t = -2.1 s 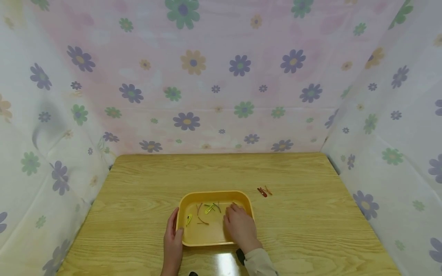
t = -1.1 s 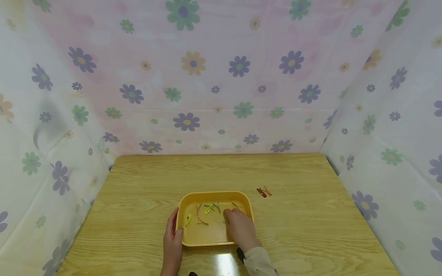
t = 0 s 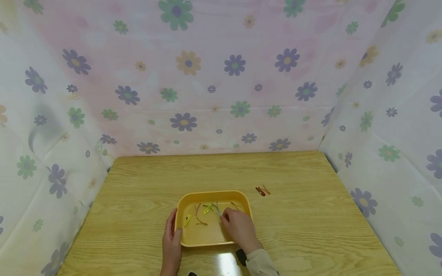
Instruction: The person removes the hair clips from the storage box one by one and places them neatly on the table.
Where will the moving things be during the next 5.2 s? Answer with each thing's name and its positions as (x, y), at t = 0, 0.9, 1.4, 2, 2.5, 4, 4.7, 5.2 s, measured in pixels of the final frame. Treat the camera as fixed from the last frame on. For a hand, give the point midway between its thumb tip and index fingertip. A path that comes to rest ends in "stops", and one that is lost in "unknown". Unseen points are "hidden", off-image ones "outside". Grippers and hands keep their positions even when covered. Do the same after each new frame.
light blue hair clip: (219, 214) (223, 205) (228, 201) (238, 197) (248, 197) (264, 203) (271, 195) (273, 192)
right hand: (225, 219) (229, 211) (234, 208) (241, 205) (252, 205) (270, 207) (277, 199) (280, 195)

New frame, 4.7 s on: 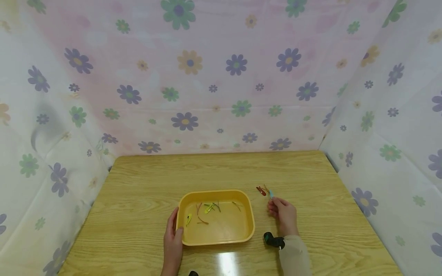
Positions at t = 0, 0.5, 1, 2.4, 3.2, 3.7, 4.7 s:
right hand: (278, 199) (281, 194) (279, 191) (277, 190) (281, 191) (279, 201) (267, 203)

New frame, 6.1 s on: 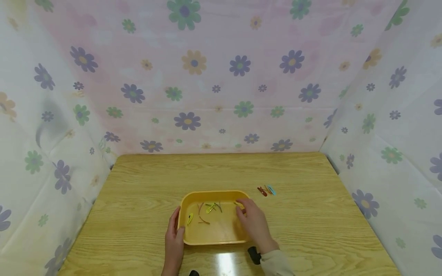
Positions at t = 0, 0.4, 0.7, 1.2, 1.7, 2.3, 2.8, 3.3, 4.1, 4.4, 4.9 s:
yellow hair clip: (237, 205) (236, 204) (236, 203) (235, 202) (234, 205) (232, 209) (230, 212) (229, 213) (232, 209) (233, 206) (239, 199)
right hand: (240, 206) (238, 210) (234, 211) (237, 214) (238, 217) (234, 217) (234, 215) (233, 215) (236, 207) (239, 207) (250, 204)

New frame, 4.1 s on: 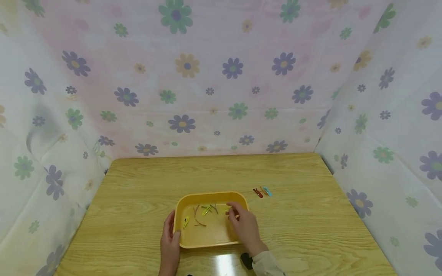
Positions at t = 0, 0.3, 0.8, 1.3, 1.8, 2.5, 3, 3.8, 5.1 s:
yellow hair clip: (227, 211) (228, 208) (235, 201) (249, 200) (256, 206) (258, 206) (258, 203) (257, 197) (255, 196)
right hand: (231, 209) (234, 209) (245, 205) (258, 203) (263, 209) (265, 210) (266, 205) (264, 199) (264, 199)

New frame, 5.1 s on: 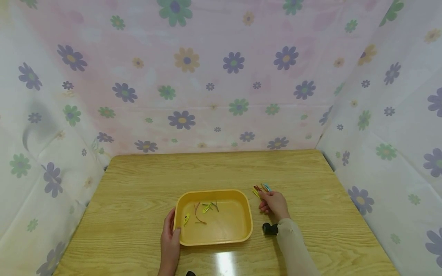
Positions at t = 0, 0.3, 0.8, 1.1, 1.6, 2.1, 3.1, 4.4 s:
right hand: (265, 197) (267, 198) (268, 199) (268, 198) (265, 199) (260, 196) (237, 205) (207, 217)

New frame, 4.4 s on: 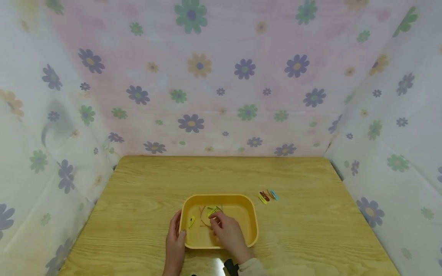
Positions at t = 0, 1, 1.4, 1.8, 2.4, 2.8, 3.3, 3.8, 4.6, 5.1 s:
orange-pink hair clip: (204, 222) (204, 222) (203, 225) (203, 226) (203, 229) (204, 227) (205, 226) (203, 221) (204, 215) (207, 211)
right hand: (213, 221) (206, 226) (206, 230) (210, 229) (212, 232) (211, 233) (211, 232) (210, 227) (210, 223) (212, 218)

